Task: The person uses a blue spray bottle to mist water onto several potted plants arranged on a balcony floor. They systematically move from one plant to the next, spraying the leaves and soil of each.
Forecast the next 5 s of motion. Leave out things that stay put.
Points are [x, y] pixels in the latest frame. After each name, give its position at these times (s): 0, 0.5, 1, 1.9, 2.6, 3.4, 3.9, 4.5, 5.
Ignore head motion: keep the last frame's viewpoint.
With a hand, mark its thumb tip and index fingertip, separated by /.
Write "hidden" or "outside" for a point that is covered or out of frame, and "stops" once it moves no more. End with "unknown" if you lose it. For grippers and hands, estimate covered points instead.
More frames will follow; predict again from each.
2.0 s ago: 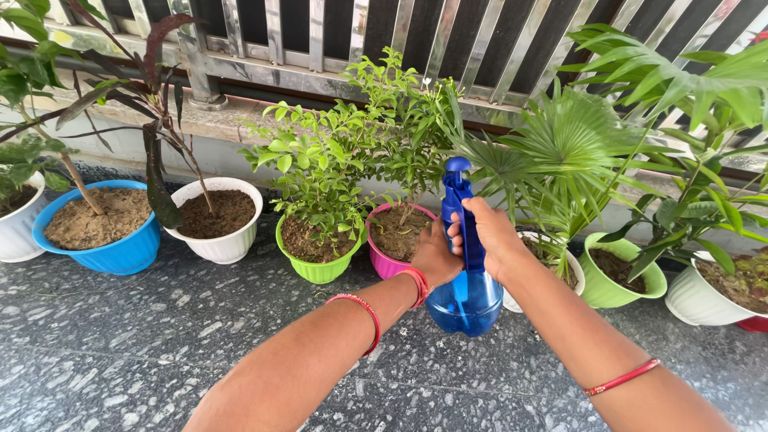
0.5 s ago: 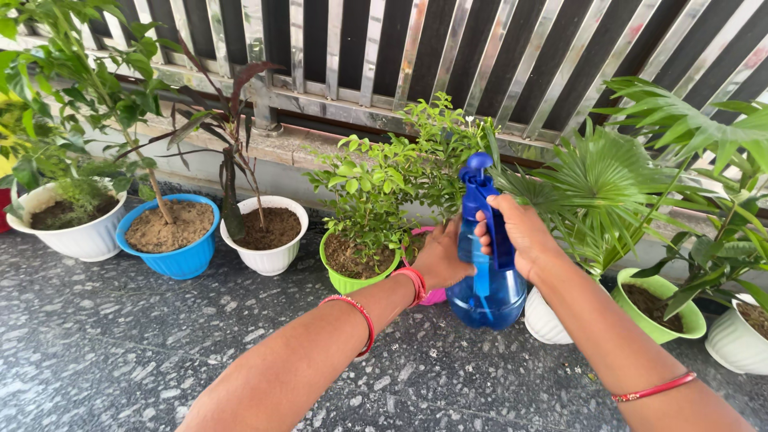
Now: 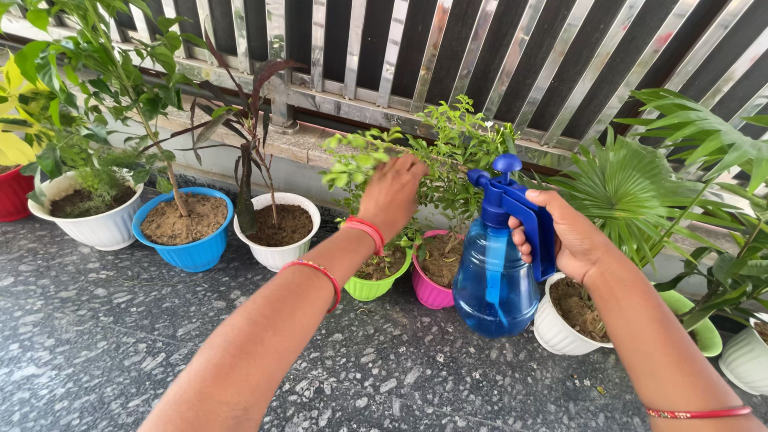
blue spray bottle: [497, 258] [470, 263] [475, 271] [478, 276] [487, 275] [564, 306] [537, 312] [492, 302] [441, 276]
left hand: [406, 187]/[423, 174] [367, 194]/[373, 190] [366, 188]/[374, 186] [366, 185]/[370, 188] [389, 174]/[390, 172] [449, 225]/[456, 226] [422, 279]/[423, 278] [410, 282]/[423, 268] [383, 292]/[382, 292]
right hand: [531, 193]/[517, 224] [507, 197]/[493, 230] [500, 210]/[489, 243] [496, 218]/[487, 250] [508, 214]/[497, 249] [567, 255]/[559, 276] [538, 264]/[533, 287] [497, 259]/[493, 286] [472, 228]/[460, 244]

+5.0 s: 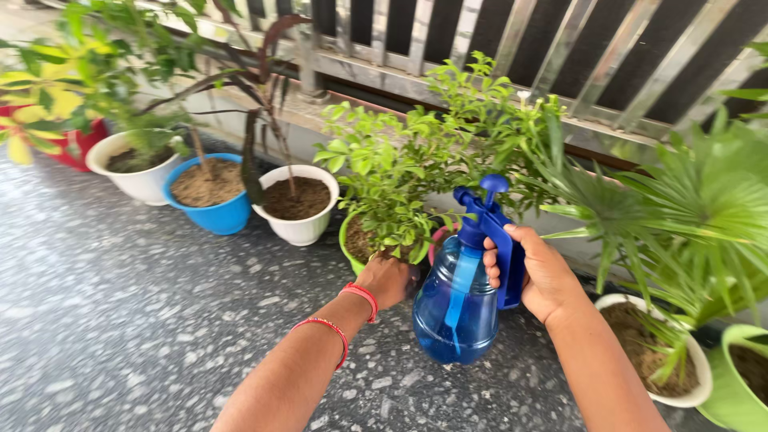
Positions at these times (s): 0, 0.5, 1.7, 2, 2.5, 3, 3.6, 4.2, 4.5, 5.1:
blue spray bottle: [464, 278] [466, 233] [467, 284] [470, 286] [496, 353] [402, 305] [396, 365] [396, 297] [396, 302] [400, 302]
left hand: [404, 284]/[404, 283] [317, 227]/[320, 229] [395, 269]/[397, 254] [402, 259]/[406, 261] [400, 271]/[398, 258] [403, 263]/[407, 261] [392, 263]/[394, 254] [397, 254]/[406, 251] [404, 256]/[410, 250] [406, 251]/[408, 245]
right hand: [510, 226]/[492, 244] [550, 166]/[514, 195] [526, 242]/[505, 267] [543, 240]/[515, 268] [555, 303]/[537, 335] [451, 269]/[435, 300] [441, 329]/[424, 358] [445, 263]/[424, 287] [445, 266]/[426, 290] [454, 268]/[434, 291]

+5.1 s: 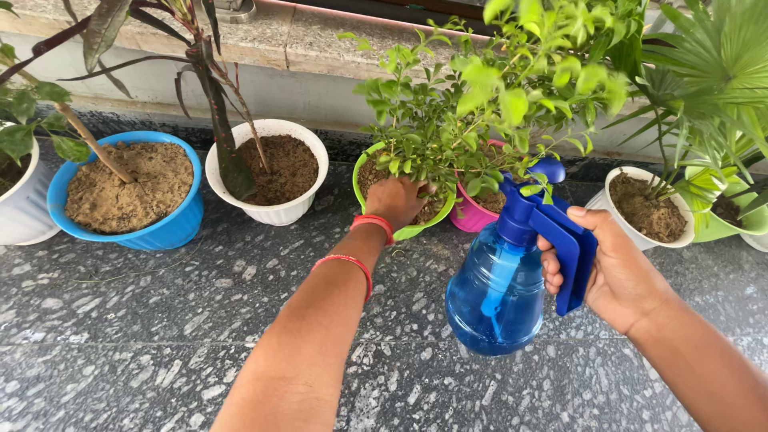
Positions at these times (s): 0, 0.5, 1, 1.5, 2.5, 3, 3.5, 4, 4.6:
blue spray bottle: [504, 266] [491, 241] [509, 265] [518, 265] [668, 146] [626, 175] [604, 163] [596, 154] [601, 158]
left hand: [423, 197]/[418, 188] [391, 213]/[384, 204] [402, 201]/[399, 193] [400, 202]/[394, 195] [459, 114]/[453, 116] [446, 118]/[433, 108] [457, 9]/outside [465, 43]/[457, 37] [476, 30]/[469, 27]
right hand: [575, 210]/[548, 242] [598, 197]/[552, 227] [596, 223]/[557, 251] [604, 227]/[569, 250] outside/[731, 75] outside/[703, 116] [728, 27]/[672, 98] [731, 38]/[660, 107] [731, 52]/[665, 116]

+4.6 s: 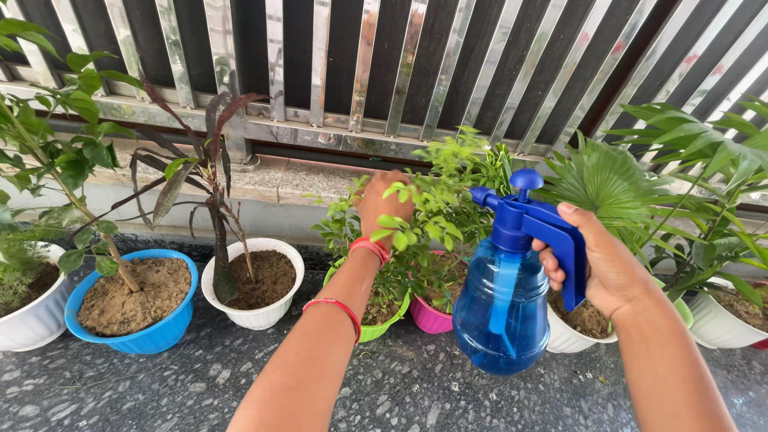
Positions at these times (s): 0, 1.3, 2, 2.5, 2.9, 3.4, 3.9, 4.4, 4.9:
blue spray bottle: [505, 278] [505, 277] [335, 314] [356, 300] [352, 322] [351, 334] [363, 355] [374, 350] [418, 334]
left hand: [410, 187]/[406, 184] [390, 254]/[383, 222] [345, 197]/[359, 197] [369, 170]/[387, 216] [403, 228]/[383, 238] [398, 234]/[385, 236] [401, 229]/[388, 256] [414, 236]/[399, 260] [454, 227]/[393, 209]
right hand: [565, 205]/[542, 246] [575, 203]/[551, 244] [414, 203]/[387, 244] [395, 211]/[374, 249] [380, 245]/[363, 263] [370, 265]/[353, 281] [380, 270]/[362, 282] [396, 269]/[376, 291] [458, 251]/[433, 278]

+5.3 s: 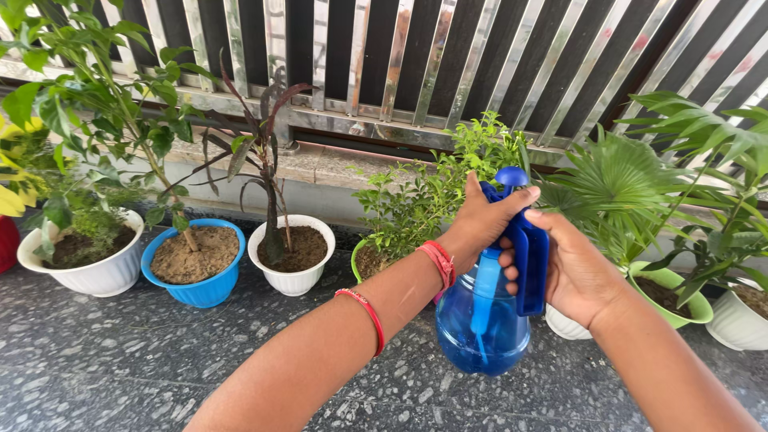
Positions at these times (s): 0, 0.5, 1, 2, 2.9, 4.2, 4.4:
blue spray bottle: [488, 282] [495, 283] [498, 270] [527, 279] [499, 289] [423, 274] [403, 262]
left hand: [535, 193]/[467, 177] [522, 190]/[479, 180] [536, 181]/[534, 217] [563, 206]/[541, 227] [521, 207]/[523, 243] [463, 199]/[443, 226] [442, 202]/[430, 222]
right hand: [532, 218]/[508, 242] [555, 197]/[520, 235] [564, 200]/[533, 232] [588, 211]/[563, 239] [559, 213]/[528, 260] [460, 217]/[438, 237] [432, 224]/[413, 237]

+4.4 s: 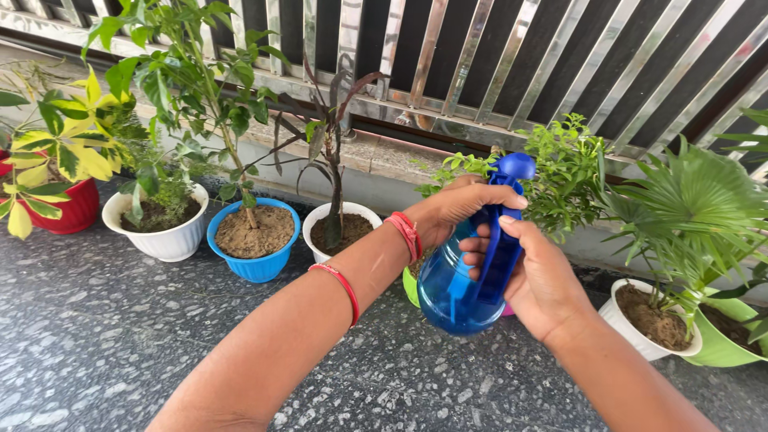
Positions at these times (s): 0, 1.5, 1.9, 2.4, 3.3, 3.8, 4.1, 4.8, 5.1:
blue spray bottle: [472, 254] [450, 273] [479, 282] [471, 264] [468, 229] [514, 223] [556, 256] [517, 216] [509, 223]
left hand: [523, 197]/[505, 216] [433, 183]/[441, 210] [476, 200]/[494, 231] [500, 202]/[498, 227] [473, 223]/[448, 198] [567, 201]/[519, 212] [604, 245]/[528, 236] [526, 200]/[511, 241] [515, 191]/[510, 238]
right hand: [508, 219]/[483, 230] [497, 204]/[474, 227] [533, 222]/[508, 244] [518, 236]/[490, 254] [449, 238]/[429, 257] [532, 232]/[499, 248] [567, 246]/[542, 262] [550, 205]/[519, 224] [542, 207]/[513, 225]

